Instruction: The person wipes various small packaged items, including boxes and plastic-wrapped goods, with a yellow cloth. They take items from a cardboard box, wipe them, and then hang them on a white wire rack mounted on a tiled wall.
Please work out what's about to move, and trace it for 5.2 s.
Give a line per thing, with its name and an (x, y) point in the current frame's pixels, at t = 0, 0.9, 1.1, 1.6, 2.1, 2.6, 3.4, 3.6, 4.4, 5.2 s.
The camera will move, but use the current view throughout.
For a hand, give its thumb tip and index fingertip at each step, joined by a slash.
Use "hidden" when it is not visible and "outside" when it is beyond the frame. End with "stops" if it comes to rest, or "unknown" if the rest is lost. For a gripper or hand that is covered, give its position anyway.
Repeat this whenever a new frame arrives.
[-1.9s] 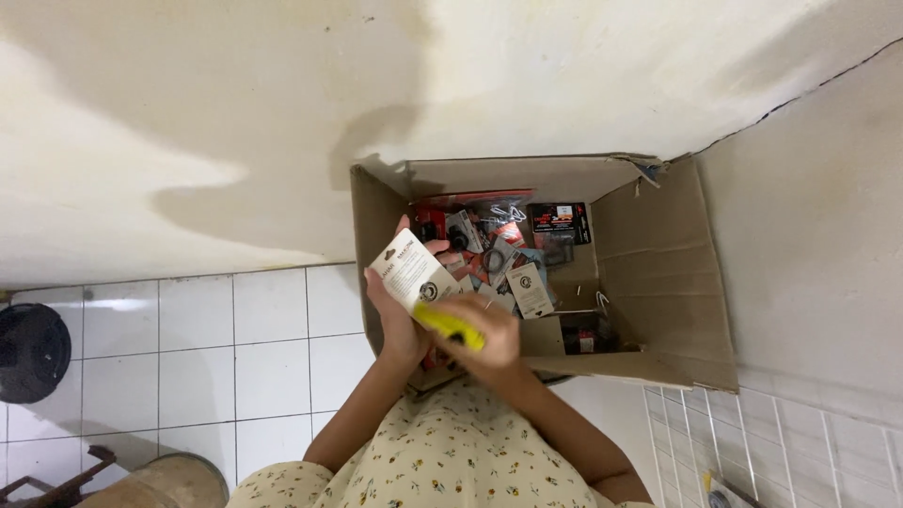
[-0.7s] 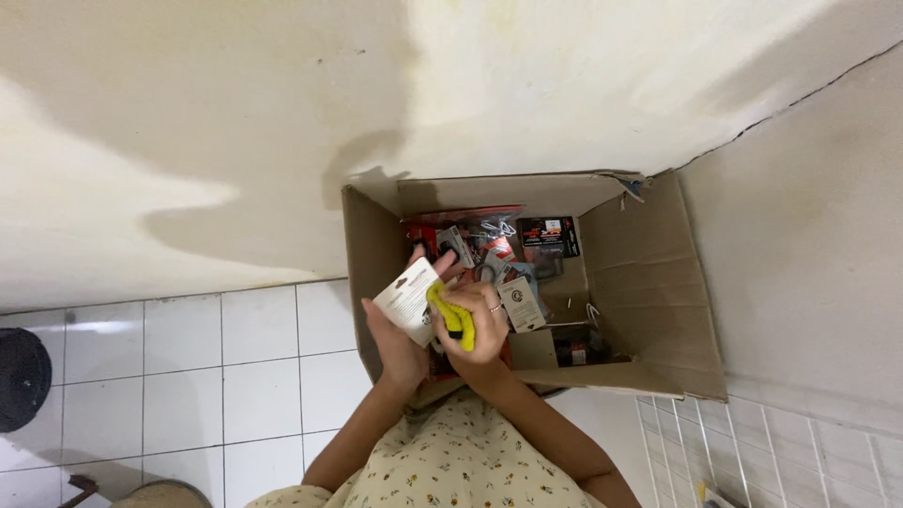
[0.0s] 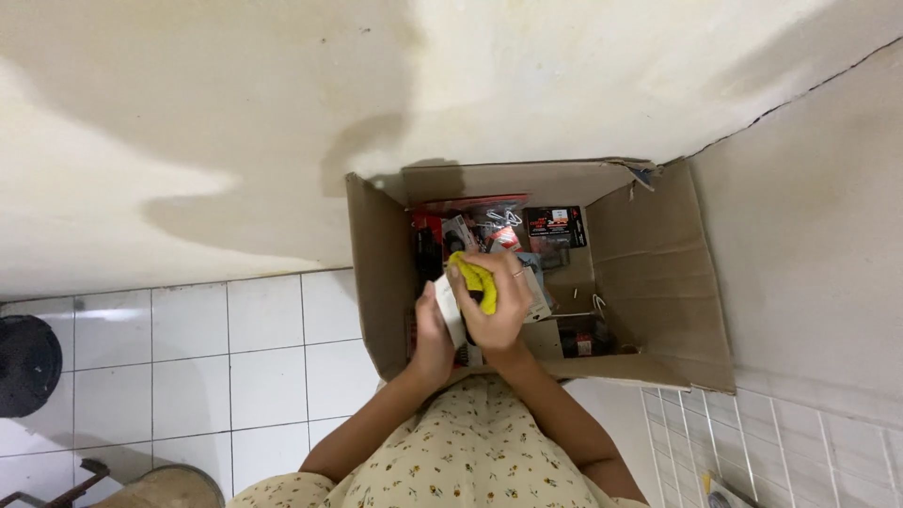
yellow cloth: (477, 282) (457, 319) (470, 310) (484, 332) (500, 311) stops
white carded blister pack: (449, 308) (456, 287) (449, 299) (434, 290) (472, 320) outside outside outside (647, 494) (629, 462)
left hand: (425, 287)/(459, 277) (421, 289)/(474, 293) (417, 292)/(453, 277) (383, 273)/(443, 235) (479, 311)/(479, 283) (527, 493)/(526, 454) outside outside (669, 486)/(677, 480) (645, 443)/(649, 431)
right hand: (454, 267)/(470, 257) (438, 311)/(454, 296) (451, 297)/(463, 291) (465, 328)/(471, 317) (490, 355)/(488, 327) outside outside outside outside/(707, 506) (670, 485)/(687, 484)

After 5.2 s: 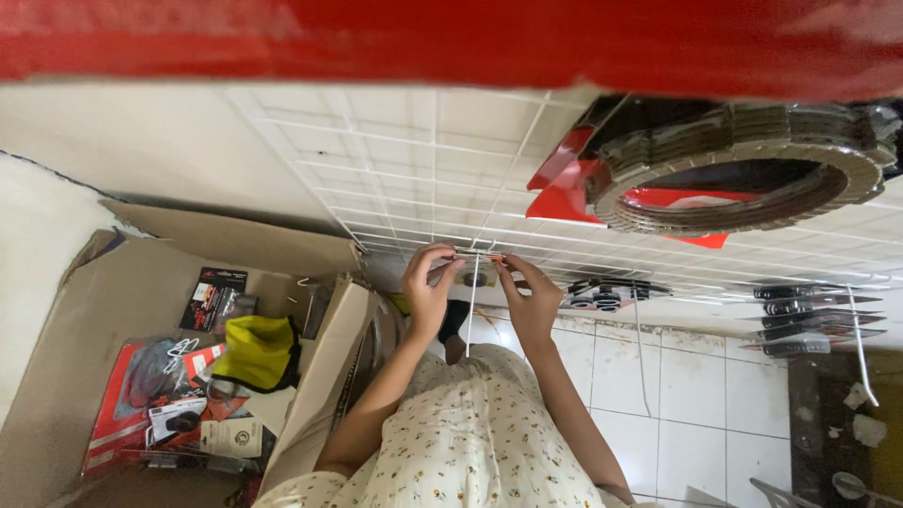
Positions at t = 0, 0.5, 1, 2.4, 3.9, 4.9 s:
yellow cloth: (257, 351) (257, 351) (257, 351) (257, 351) (211, 296) (32, 485)
white carded blister pack: (477, 265) (487, 260) (503, 222) stops
white carded blister pack: (202, 360) (202, 360) (202, 360) (202, 360) (202, 360) outside
left hand: (462, 260)/(454, 251) (471, 256)/(468, 251) (480, 302)/(479, 305) outside outside outside
right hand: (499, 268)/(506, 253) (518, 264)/(525, 247) (501, 301)/(502, 290) outside (173, 290)/(180, 273) (46, 474)/outside

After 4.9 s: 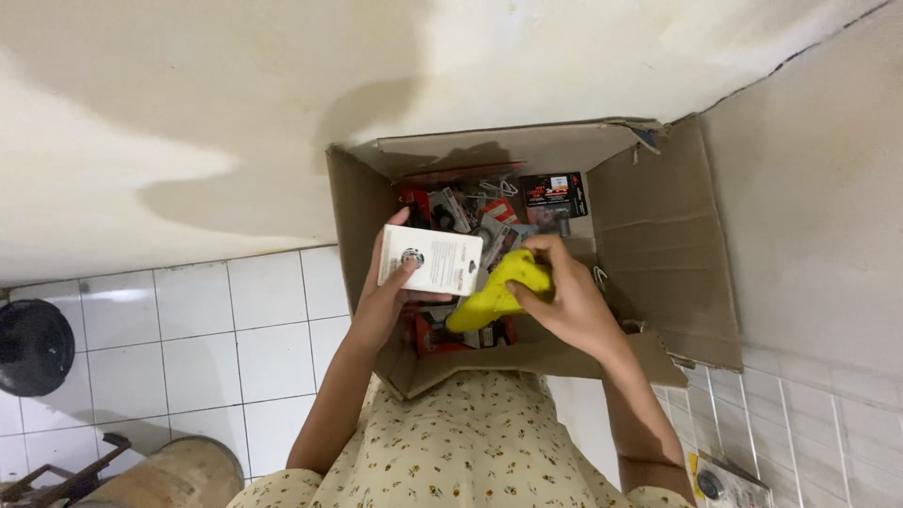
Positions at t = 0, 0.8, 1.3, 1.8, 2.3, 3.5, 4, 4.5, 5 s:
yellow cloth: (501, 289) (488, 295) (497, 301) (499, 289) (510, 287) (457, 331) (496, 287) (459, 323) (473, 293)
white carded blister pack: (430, 261) (435, 274) (431, 256) (433, 256) (450, 262) (456, 257) (457, 269) (467, 260) (455, 275)
left hand: (414, 256)/(405, 211) (418, 262)/(426, 230) (408, 265)/(405, 232) (373, 273)/(398, 256) (390, 282)/(429, 217) (415, 264)/(447, 225) (416, 255)/(460, 232) (415, 264)/(457, 234) (402, 273)/(451, 244)
right hand: (510, 293)/(516, 250) (478, 304)/(466, 279) (489, 299)/(477, 272) (491, 279)/(482, 253) (494, 282)/(492, 257) (440, 316)/(439, 303) (467, 275)/(469, 261) (431, 308)/(428, 290) (450, 282)/(447, 269)

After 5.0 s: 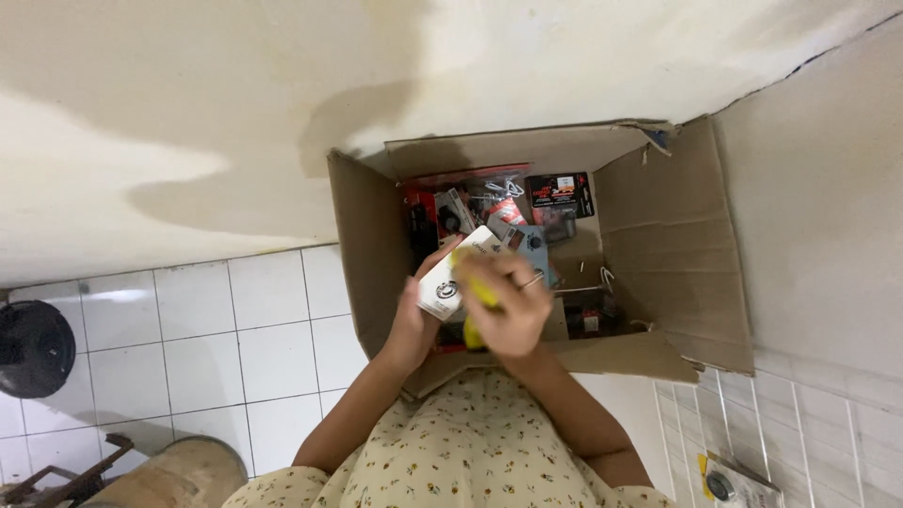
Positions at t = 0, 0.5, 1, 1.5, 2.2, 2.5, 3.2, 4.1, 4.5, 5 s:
yellow cloth: (477, 294) (502, 290) (506, 297) (502, 290) (492, 296) (503, 296) (493, 312) stops
white carded blister pack: (457, 275) (454, 285) (445, 282) (452, 295) (460, 289) (450, 285) (452, 270) (459, 289) (461, 292) (450, 304)
left hand: (407, 273)/(456, 244) (447, 283)/(462, 257) (435, 271)/(453, 247) (453, 282)/(466, 271) (447, 274)/(467, 267) (400, 272)/(444, 265) (416, 270)/(447, 242) (427, 274)/(466, 250) (413, 270)/(465, 258) (402, 269)/(469, 258)
right hand: (454, 282)/(452, 269) (492, 273)/(499, 252) (490, 278)/(496, 257) (485, 271)/(490, 253) (473, 279)/(476, 257) (483, 279)/(489, 258) (485, 282)/(486, 268) (465, 288)/(458, 272) (467, 277)/(470, 263) (470, 287)/(463, 272)

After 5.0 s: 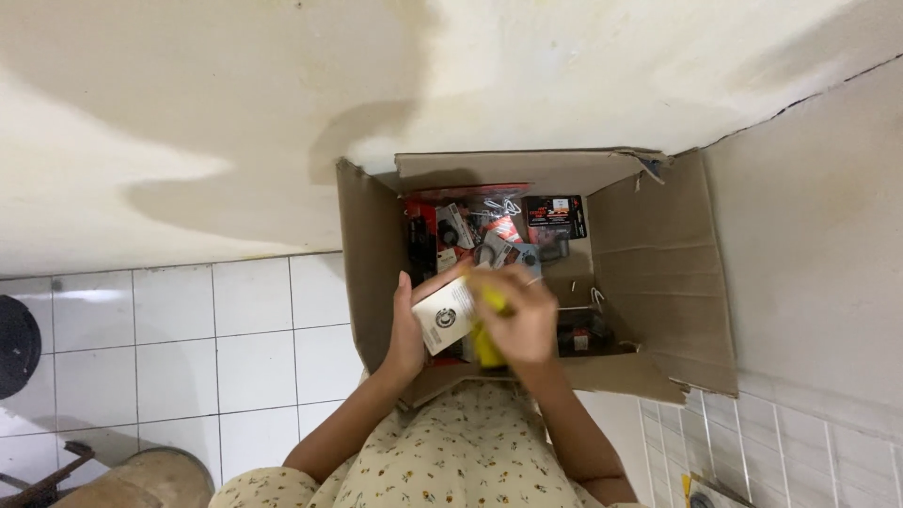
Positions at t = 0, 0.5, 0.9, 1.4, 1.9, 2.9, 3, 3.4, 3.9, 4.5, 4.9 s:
yellow cloth: (488, 317) (483, 311) (452, 351) (489, 306) (446, 357) (448, 341) (447, 341) (464, 331) (490, 305) (466, 337) (462, 342)
white carded blister pack: (447, 312) (451, 311) (461, 286) (448, 305) (456, 298) (471, 280) (469, 274) (475, 293) (452, 291) (459, 288) (450, 294)
left hand: (402, 275)/(467, 268) (408, 280)/(464, 267) (400, 274)/(458, 259) (403, 272)/(461, 261) (399, 267)/(464, 262) (400, 273)/(468, 265) (403, 275)/(473, 262) (428, 275)/(475, 261) (437, 276)/(457, 261) (402, 279)/(457, 289) (392, 273)/(461, 267)
right hand: (468, 296)/(461, 281) (470, 286)/(473, 272) (447, 312)/(442, 300) (470, 298)/(467, 279) (447, 325)/(442, 322) (436, 321)/(435, 303) (431, 321)/(432, 302) (456, 312)/(455, 295) (485, 279)/(492, 260) (453, 303)/(448, 287) (457, 309)/(449, 293)

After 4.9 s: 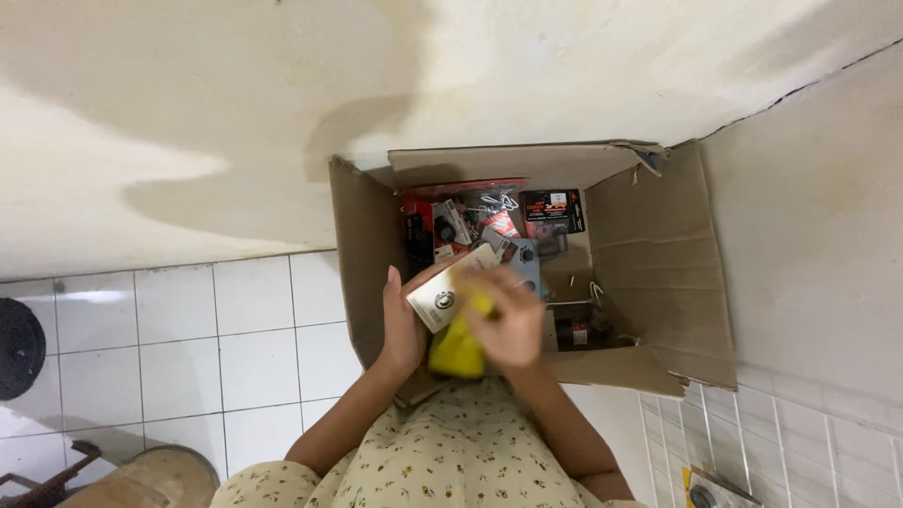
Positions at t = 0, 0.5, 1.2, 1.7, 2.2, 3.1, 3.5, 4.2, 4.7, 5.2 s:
yellow cloth: (463, 336) (489, 306) (491, 298) (464, 325) (491, 324) (484, 328) (476, 328) (471, 332) (478, 327) (475, 319)
white carded blister pack: (450, 288) (447, 298) (448, 293) (458, 284) (455, 310) (453, 308) (446, 289) (459, 294) (440, 280) (455, 276)
left hand: (392, 267)/(461, 261) (399, 267)/(456, 271) (403, 270)/(457, 261) (403, 272)/(454, 263) (428, 282)/(457, 284) (453, 288)/(473, 282) (428, 278)/(454, 269) (426, 277)/(465, 270) (384, 273)/(426, 257) (405, 274)/(446, 250)
right hand: (457, 303)/(449, 287) (492, 273)/(491, 257) (486, 266)/(492, 250) (460, 295)/(454, 283) (489, 290)/(492, 268) (481, 291)/(488, 278) (472, 301)/(474, 282) (463, 303)/(463, 284) (471, 301)/(470, 293) (461, 302)/(466, 288)

